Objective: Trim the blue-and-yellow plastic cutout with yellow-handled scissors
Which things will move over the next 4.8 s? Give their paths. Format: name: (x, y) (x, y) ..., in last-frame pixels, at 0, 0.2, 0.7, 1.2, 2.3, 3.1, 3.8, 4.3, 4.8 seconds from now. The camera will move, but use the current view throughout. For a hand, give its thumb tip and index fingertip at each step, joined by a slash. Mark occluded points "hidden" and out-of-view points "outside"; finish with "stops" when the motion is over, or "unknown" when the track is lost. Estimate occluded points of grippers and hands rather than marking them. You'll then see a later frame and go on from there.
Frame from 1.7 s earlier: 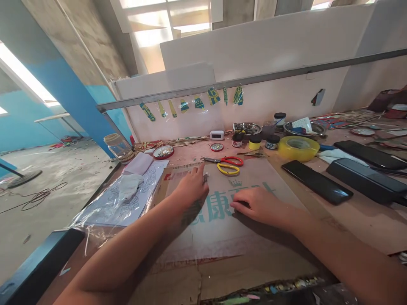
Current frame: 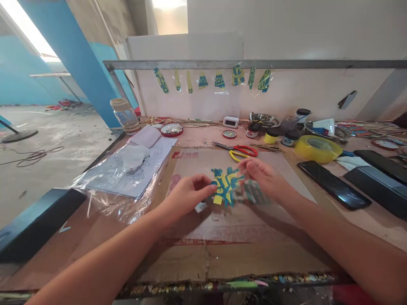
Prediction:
blue-and-yellow plastic cutout: (225, 185) (220, 170) (207, 154) (204, 151) (214, 155) (235, 165) (225, 169) (207, 145) (218, 153)
scissors with yellow and red handles: (237, 151) (237, 151) (237, 151) (237, 151) hidden (274, 171) (278, 161) (257, 182) (259, 184)
translucent plastic work mat: (232, 193) (232, 193) (232, 193) (232, 197) (239, 221) stops
left hand: (219, 188)/(212, 191) (215, 175)/(209, 177) (206, 158)/(199, 162) (201, 156)/(195, 158) (210, 160)/(204, 162) (232, 174)/(221, 174) (220, 166)/(207, 169) (202, 149)/(194, 153) (212, 157)/(203, 165)
right hand: (246, 162)/(239, 169) (248, 157)/(246, 159) (232, 204)/(227, 177) (234, 248)/(223, 236) unknown

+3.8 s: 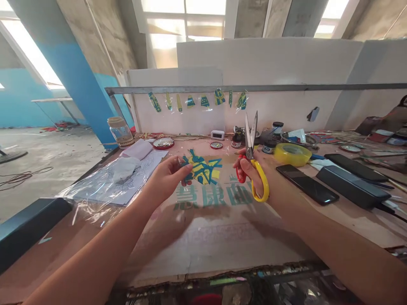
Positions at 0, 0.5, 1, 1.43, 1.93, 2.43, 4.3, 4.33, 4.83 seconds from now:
blue-and-yellow plastic cutout: (202, 169) (185, 148) (195, 155) (198, 156) (200, 156) (202, 157) (208, 179) (208, 181) (214, 172)
scissors with yellow and red handles: (251, 162) (234, 182) (235, 183) (237, 181) (236, 179) (236, 179) (242, 172) (242, 172) (249, 170)
left hand: (197, 165)/(188, 170) (179, 150)/(176, 156) (189, 158)/(184, 166) (193, 160)/(187, 169) (194, 159)/(187, 168) (197, 161)/(190, 168) (200, 176)/(194, 178) (201, 177)/(196, 179) (212, 182)/(208, 190)
right hand: (241, 160)/(238, 158) (226, 185)/(219, 181) (222, 186)/(219, 183) (229, 183)/(222, 183) (228, 181)/(223, 183) (229, 180)/(222, 183) (224, 178)/(227, 170) (224, 180)/(227, 170) (228, 174)/(233, 166)

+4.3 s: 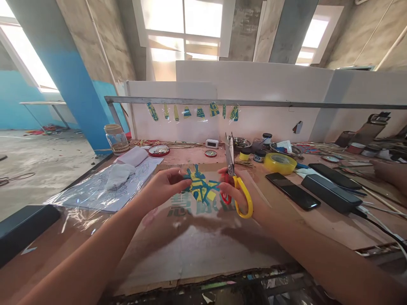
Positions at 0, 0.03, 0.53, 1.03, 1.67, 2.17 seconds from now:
blue-and-yellow plastic cutout: (202, 186) (202, 187) (208, 179) (187, 156) (161, 149) (208, 181)
scissors with yellow and red handles: (233, 179) (233, 179) (239, 177) (232, 182) (224, 188) (236, 178)
left hand: (194, 182)/(189, 184) (196, 183)/(191, 185) (206, 189)/(202, 196) (184, 164)/(180, 172) (171, 155)/(170, 166) (206, 190)/(203, 188)

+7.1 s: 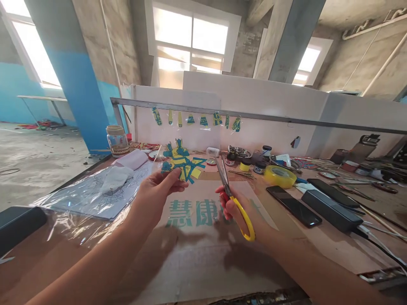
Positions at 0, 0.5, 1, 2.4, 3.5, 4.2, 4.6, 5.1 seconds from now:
blue-and-yellow plastic cutout: (182, 163) (198, 173) (197, 172) (212, 203) hidden hidden (234, 191) (234, 191)
scissors with yellow and red handles: (230, 197) (232, 199) (233, 198) (239, 188) (229, 191) (233, 186) (238, 181) (236, 185)
left hand: (182, 168)/(180, 174) (199, 181)/(195, 184) (195, 177)/(191, 182) (206, 203)/(203, 211) (180, 169)/(180, 171) (181, 172)/(180, 174) (196, 204)/(192, 209) (196, 209)/(192, 202)
right hand: (228, 198)/(219, 194) (226, 201)/(216, 198) (224, 203)/(219, 201) (222, 198)/(226, 186) (240, 197)/(225, 186) (243, 192)/(228, 181) (239, 187)/(231, 175) (236, 195)/(228, 182)

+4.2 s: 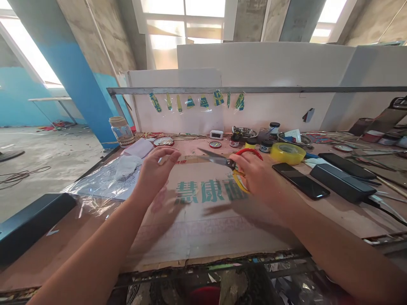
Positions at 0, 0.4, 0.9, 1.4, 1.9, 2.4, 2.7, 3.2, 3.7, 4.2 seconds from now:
blue-and-yellow plastic cutout: hidden (232, 168) (232, 168) (218, 181) (212, 182) (186, 152) (179, 145) (180, 147) (178, 143) (185, 147)
scissors with yellow and red handles: (234, 165) (239, 160) (236, 163) (242, 165) (242, 172) (236, 173) (227, 182) stops
left hand: (181, 154)/(180, 157) (200, 184)/(197, 189) (200, 189)/(196, 183) (211, 198)/(215, 182) (211, 178)/(203, 182) (188, 154)/(180, 165) (178, 149)/(174, 164) (181, 154)/(175, 160) (177, 150)/(173, 159) (185, 153)/(179, 163)
right hand: (244, 170)/(229, 160) (240, 165)/(232, 154) (237, 173)/(229, 161) (226, 176)/(231, 165) (222, 176)/(229, 164) (231, 177)/(224, 174) (220, 189)/(216, 185) (217, 191)/(215, 188) stops

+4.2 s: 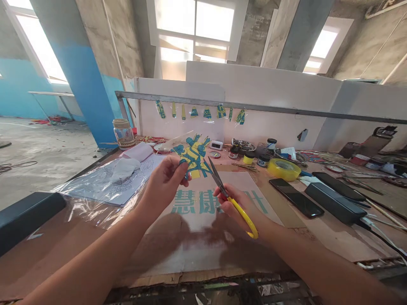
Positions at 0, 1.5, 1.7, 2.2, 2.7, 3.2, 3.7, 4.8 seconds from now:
blue-and-yellow plastic cutout: (193, 157) (194, 156) (195, 156) (194, 156) (203, 167) (208, 171) (212, 180) hidden
scissors with yellow and red handles: (227, 197) (228, 197) (228, 197) (227, 197) (229, 195) (231, 194) (244, 181) (228, 187)
left hand: (190, 162)/(183, 171) (190, 162)/(183, 171) (192, 162)/(184, 171) (190, 161)/(182, 169) (204, 176)/(193, 183) (209, 182)/(204, 195) (212, 189)/(207, 201) (198, 177)/(198, 179)
right hand: (218, 203)/(215, 199) (217, 202)/(217, 200) (215, 204)/(217, 199) (215, 205)/(217, 201) (226, 201)/(216, 197) (221, 202)/(219, 196) (226, 186)/(230, 179) (239, 189)/(224, 181)

